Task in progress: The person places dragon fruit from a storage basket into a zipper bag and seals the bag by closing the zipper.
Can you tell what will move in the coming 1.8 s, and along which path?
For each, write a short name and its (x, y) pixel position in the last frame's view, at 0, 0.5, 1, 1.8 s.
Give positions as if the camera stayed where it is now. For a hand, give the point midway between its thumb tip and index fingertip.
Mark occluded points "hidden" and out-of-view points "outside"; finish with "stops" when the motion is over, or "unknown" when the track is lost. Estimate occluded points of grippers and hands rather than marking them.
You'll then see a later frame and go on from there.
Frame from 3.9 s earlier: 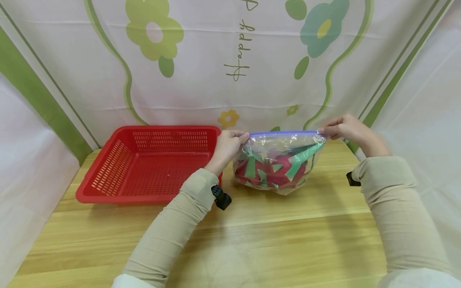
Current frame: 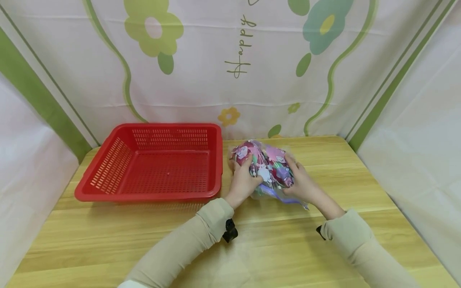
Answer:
clear zipper bag with dragon fruit: (265, 169) (274, 164) (282, 160) (281, 157)
left hand: (256, 165) (265, 164) (274, 160) (273, 156)
right hand: (286, 173) (296, 169) (305, 163) (304, 158)

